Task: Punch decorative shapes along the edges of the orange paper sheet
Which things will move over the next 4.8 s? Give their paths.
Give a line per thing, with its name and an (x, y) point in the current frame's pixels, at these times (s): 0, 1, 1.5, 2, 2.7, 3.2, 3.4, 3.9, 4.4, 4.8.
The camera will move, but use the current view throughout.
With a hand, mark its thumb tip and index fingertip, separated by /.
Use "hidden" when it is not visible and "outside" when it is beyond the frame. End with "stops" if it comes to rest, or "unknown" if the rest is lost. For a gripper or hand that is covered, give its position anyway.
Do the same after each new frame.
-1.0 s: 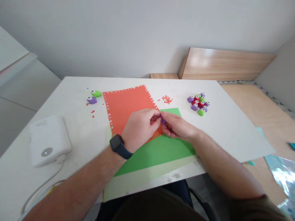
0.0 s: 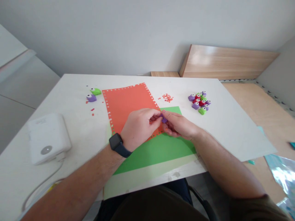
purple craft punch with eyes: (164, 118) (164, 117) (164, 117) (170, 111) (163, 114) (162, 116) stops
left hand: (160, 118)/(162, 117) (160, 116)/(162, 116) (159, 115)/(160, 116) (159, 115)/(156, 123) (168, 123)/(163, 111) (162, 120)/(163, 113) stops
right hand: (161, 110)/(165, 126) (162, 108)/(167, 128) (164, 109)/(165, 124) (168, 107)/(168, 111) (162, 121)/(163, 111) (161, 116)/(162, 119) (160, 117)/(161, 120) (160, 116)/(163, 120) (161, 117)/(162, 119) (160, 116)/(161, 118)

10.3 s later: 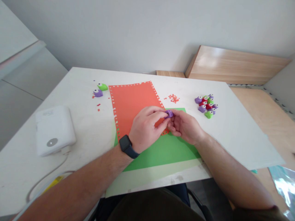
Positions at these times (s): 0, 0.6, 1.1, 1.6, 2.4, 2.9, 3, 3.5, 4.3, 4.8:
right hand: (171, 111)/(169, 118) (171, 110)/(167, 117) (171, 110)/(166, 115) (169, 111)/(164, 113) (172, 109)/(165, 111) stops

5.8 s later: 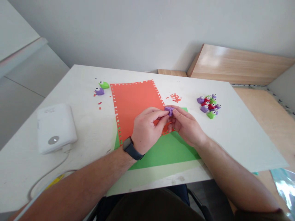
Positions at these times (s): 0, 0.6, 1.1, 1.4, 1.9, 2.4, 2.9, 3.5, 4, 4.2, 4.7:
purple craft punch with eyes: (169, 112) (168, 112) (169, 112) (169, 112) (169, 112) (168, 112) (169, 112) (169, 113) (161, 112) stops
left hand: (167, 116)/(170, 114) (167, 117)/(169, 115) (167, 117)/(168, 117) (167, 117)/(170, 115) (167, 116)/(170, 115) (168, 117)/(168, 117) (168, 117)/(168, 109) (169, 118)/(168, 112) (165, 115)/(161, 111) stops
right hand: (173, 110)/(166, 109) (172, 111)/(166, 110) (173, 110)/(167, 109) (172, 110)/(166, 109) (172, 110)/(166, 109) (172, 111)/(166, 111) (173, 109)/(166, 114) (176, 107)/(168, 114) (172, 125)/(171, 115) (172, 129)/(170, 114) (181, 110)/(178, 105)

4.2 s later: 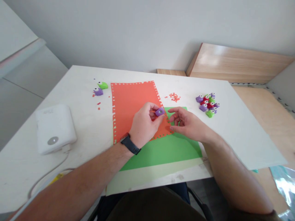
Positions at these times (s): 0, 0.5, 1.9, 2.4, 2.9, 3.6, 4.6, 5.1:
purple craft punch with eyes: (159, 112) (159, 112) (158, 110) (161, 116) (162, 118) stops
orange paper sheet with punched edges: (139, 107) (139, 107) (139, 111) (139, 114) (138, 120) stops
left hand: (163, 116)/(160, 111) (164, 115)/(159, 111) (162, 115)/(159, 108) (161, 120)/(164, 114) (161, 122)/(165, 116) stops
right hand: (171, 128)/(168, 113) (180, 109)/(177, 104) (167, 117)/(169, 114) (164, 120)/(169, 115) (164, 121)/(172, 117) (164, 122)/(174, 118) (165, 122)/(174, 118) (165, 120)/(173, 117)

